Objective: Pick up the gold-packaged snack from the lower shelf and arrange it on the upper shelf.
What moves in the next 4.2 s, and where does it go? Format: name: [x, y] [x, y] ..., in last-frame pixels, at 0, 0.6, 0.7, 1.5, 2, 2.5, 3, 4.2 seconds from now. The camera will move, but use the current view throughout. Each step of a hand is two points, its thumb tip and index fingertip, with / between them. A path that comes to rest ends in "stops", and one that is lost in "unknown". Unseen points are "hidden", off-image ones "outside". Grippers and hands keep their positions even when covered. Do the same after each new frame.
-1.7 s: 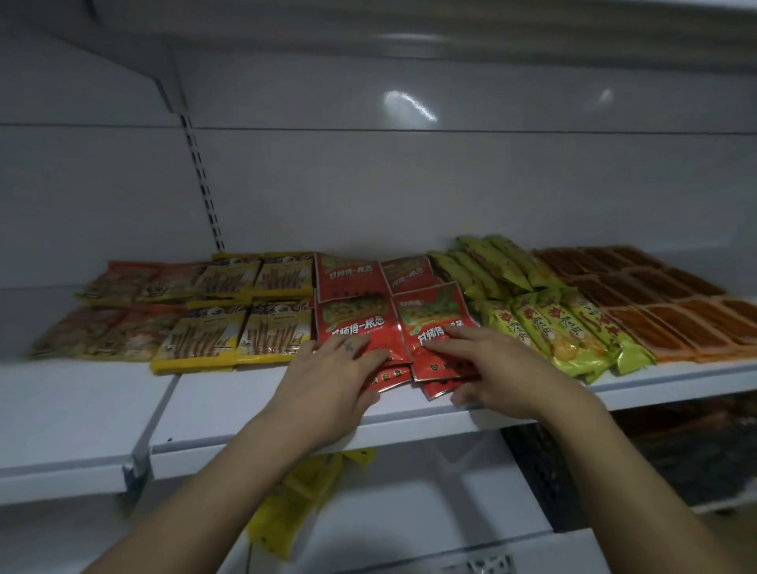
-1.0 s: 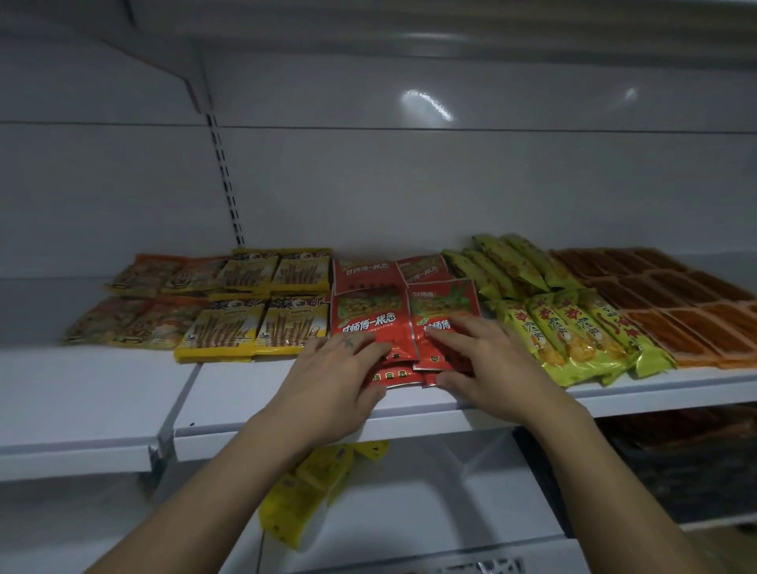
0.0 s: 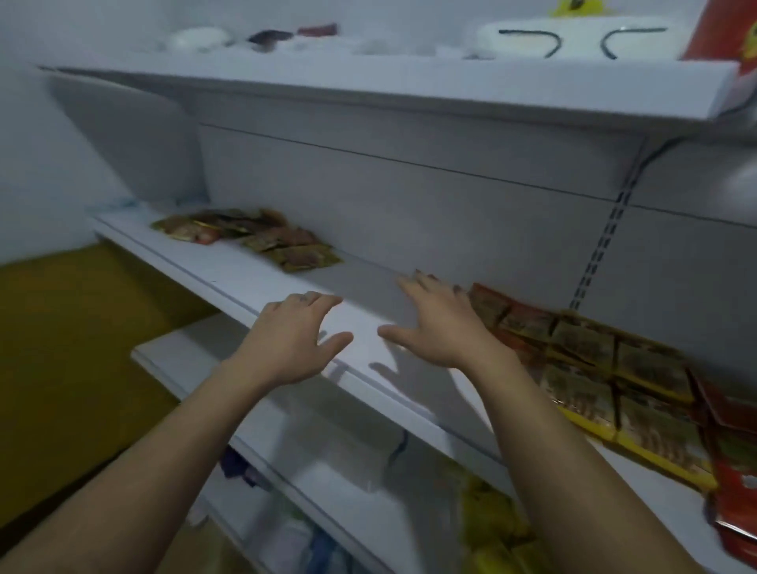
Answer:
orange cartoon snack packet: [199, 233] [199, 233] [199, 233] [199, 233] [208, 235] [226, 221] [236, 214] [209, 211]
orange cartoon snack packet: hidden [218, 228] [218, 228] hidden hidden [252, 224] [283, 229] [211, 203]
left hand: [352, 330]/[340, 290] [163, 287]/[159, 259] [174, 285]/[170, 258] [191, 239]/[188, 226] [205, 237]/[205, 227] [220, 226]/[219, 214] [231, 217]/[231, 210] [222, 210]/[206, 203]
right hand: [377, 323]/[397, 270] [207, 283]/[226, 243] [213, 279]/[230, 243] [205, 231]/[218, 218] [220, 229]/[230, 223] [242, 232]/[244, 238] [273, 231]/[292, 227] [208, 203]/[209, 200]

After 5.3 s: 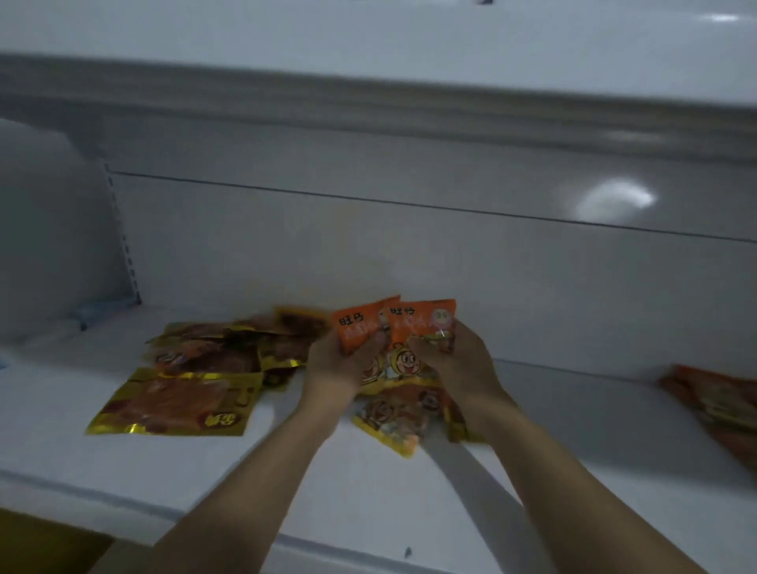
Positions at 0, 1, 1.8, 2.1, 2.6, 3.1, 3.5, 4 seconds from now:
orange cartoon snack packet: [367, 343] outside outside outside outside outside outside outside
orange cartoon snack packet: [420, 341] outside outside outside outside outside outside outside
left hand: [380, 334]/[385, 332] outside outside outside outside outside outside outside
right hand: [406, 337]/[410, 326] outside outside outside outside outside outside outside

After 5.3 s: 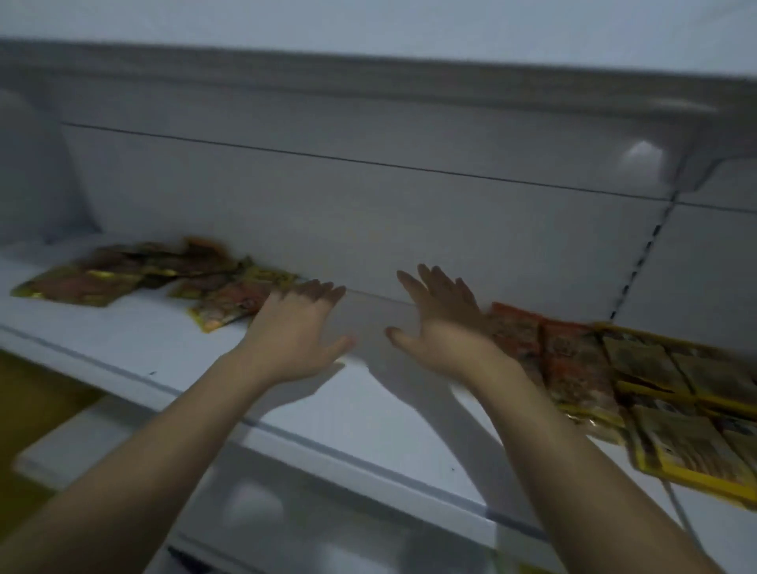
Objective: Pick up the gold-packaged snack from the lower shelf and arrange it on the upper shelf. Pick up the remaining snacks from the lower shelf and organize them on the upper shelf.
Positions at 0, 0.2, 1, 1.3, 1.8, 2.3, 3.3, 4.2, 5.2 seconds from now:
orange cartoon snack packet: hidden hidden hidden [68, 255] [86, 247] [132, 278] [122, 294] [258, 295] [524, 452]
orange cartoon snack packet: [231, 305] [231, 305] [231, 305] [231, 305] [231, 305] [231, 309] [235, 327] [407, 346] [583, 461]
left hand: [357, 333]/[342, 287] [238, 356]/[219, 301] [36, 289]/[32, 268] [94, 272]/[87, 247] [82, 246]/[94, 249] [122, 283]/[154, 277] [135, 318]/[119, 258] [274, 269]/[273, 252] [531, 430]/[535, 422]
right hand: [384, 322]/[399, 263] [278, 337]/[290, 269] [81, 313]/[99, 276] [115, 306]/[134, 282] [130, 305]/[152, 308] [181, 307]/[219, 275] [191, 320]/[212, 275] [392, 299]/[381, 314] [601, 449]/[602, 441]

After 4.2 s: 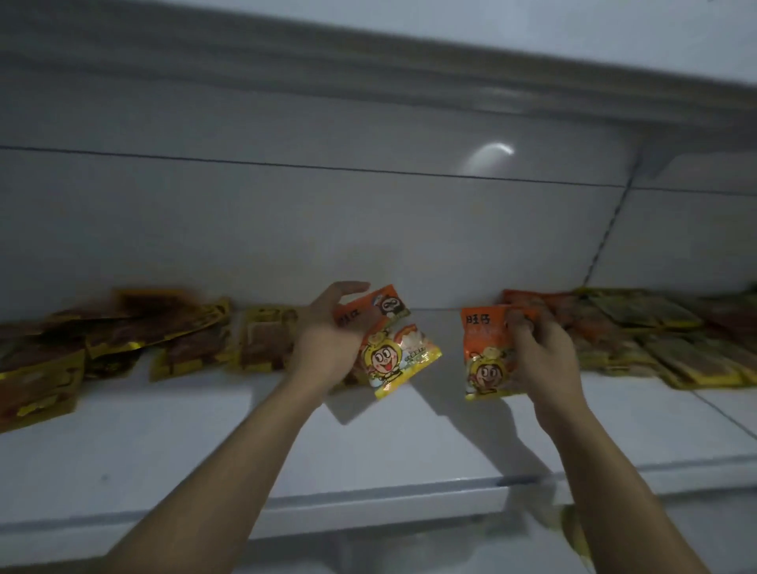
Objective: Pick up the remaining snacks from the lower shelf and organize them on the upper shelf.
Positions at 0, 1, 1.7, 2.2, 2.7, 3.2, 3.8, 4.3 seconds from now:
orange cartoon snack packet: [386, 341] [653, 411] [640, 401] [634, 406] [634, 406] hidden hidden hidden
orange cartoon snack packet: [494, 352] [644, 402] [624, 402] [642, 400] [642, 400] hidden hidden hidden
gold snack packet: [340, 351] [340, 351] [340, 351] [340, 351] [340, 351] [340, 351] [340, 357] [299, 302]
gold snack packet: [267, 340] [267, 340] [267, 340] [267, 340] [267, 340] [267, 340] [271, 340] [288, 353]
left hand: [377, 306]/[372, 287] [641, 391]/[638, 384] [634, 410]/[631, 390] [613, 403]/[583, 370] [381, 388]/[350, 355] [237, 367]/[226, 334] [279, 373]/[282, 364] [234, 344]/[231, 316]
right hand: [515, 310]/[506, 328] [696, 388]/[696, 382] [682, 414]/[660, 399] [626, 385]/[617, 345] [398, 373]/[391, 310] [275, 348]/[293, 327] [318, 360]/[325, 348] [290, 301]/[299, 310]

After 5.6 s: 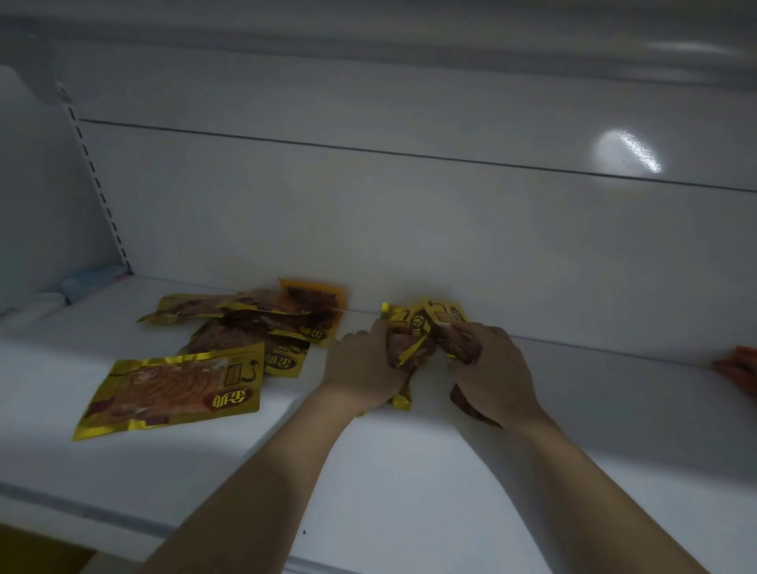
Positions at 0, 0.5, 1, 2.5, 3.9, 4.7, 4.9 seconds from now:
gold snack packet: [459, 343] [444, 329] [460, 334] [360, 306] [746, 358] outside outside
gold snack packet: [440, 337] [434, 341] [444, 346] [356, 342] [737, 387] outside [714, 402]
gold snack packet: [400, 361] [414, 347] [432, 357] [350, 358] outside outside outside
gold snack packet: [402, 343] [407, 335] [427, 351] [348, 377] [697, 411] [661, 405] [629, 396]
gold snack packet: [172, 391] [172, 391] [172, 391] [270, 326] [659, 383] [639, 424] [560, 408]
left hand: [412, 361]/[390, 326] [427, 354]/[421, 309] [443, 366]/[427, 302] [294, 337]/[297, 293] [693, 404]/[614, 337] [594, 377]/[571, 343] [694, 421]/[676, 368]
right hand: [453, 365]/[450, 324] [408, 328]/[413, 293] [434, 352]/[445, 299] [362, 346]/[364, 279] [697, 368]/[710, 313] [700, 403]/[682, 384] [676, 363]/[673, 344]

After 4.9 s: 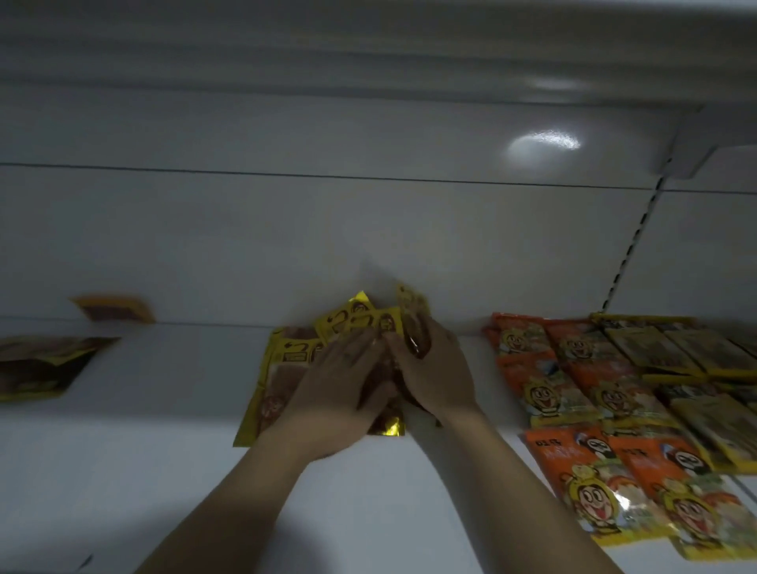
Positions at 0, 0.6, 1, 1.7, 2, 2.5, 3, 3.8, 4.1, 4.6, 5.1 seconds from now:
gold snack packet: [416, 331] [413, 368] [434, 336] [421, 367] [436, 360] [457, 363] stops
gold snack packet: [400, 361] [401, 376] [406, 383] [369, 370] [386, 358] [394, 358] stops
gold snack packet: [355, 325] [331, 323] [331, 323] [331, 323] [331, 323] [331, 323] [299, 335] [459, 458] [485, 456] [471, 458] [464, 502]
gold snack packet: [369, 367] [316, 367] [274, 377] [274, 377] [274, 377] [274, 377] [283, 378] [412, 472] [424, 470] [408, 464] [412, 489]
gold snack packet: [278, 385] [278, 385] [278, 385] [278, 385] [278, 385] [278, 385] [278, 385] [278, 385] [278, 385] [278, 385] [218, 373]
gold snack packet: hidden hidden hidden hidden [332, 343] [332, 343] [332, 343] [332, 343] [332, 343] [332, 343] [306, 344]
left hand: [388, 380]/[389, 336] [379, 395]/[385, 369] [381, 398]/[409, 380] [384, 407]/[366, 386] [399, 381]/[408, 354] [403, 377]/[405, 352] [315, 398]/[284, 369] [414, 451]/[417, 423] [430, 466]/[432, 433] [425, 476]/[413, 406] [268, 397]/[263, 363]
right hand: [387, 332]/[407, 316] [410, 371]/[414, 352] [437, 353]/[437, 332] [401, 382]/[402, 354] [428, 371]/[416, 343] [438, 371]/[428, 348] [321, 356]/[310, 332] [477, 423]/[470, 404] [465, 457]/[448, 426] [455, 445]/[449, 422] [300, 366]/[304, 347]

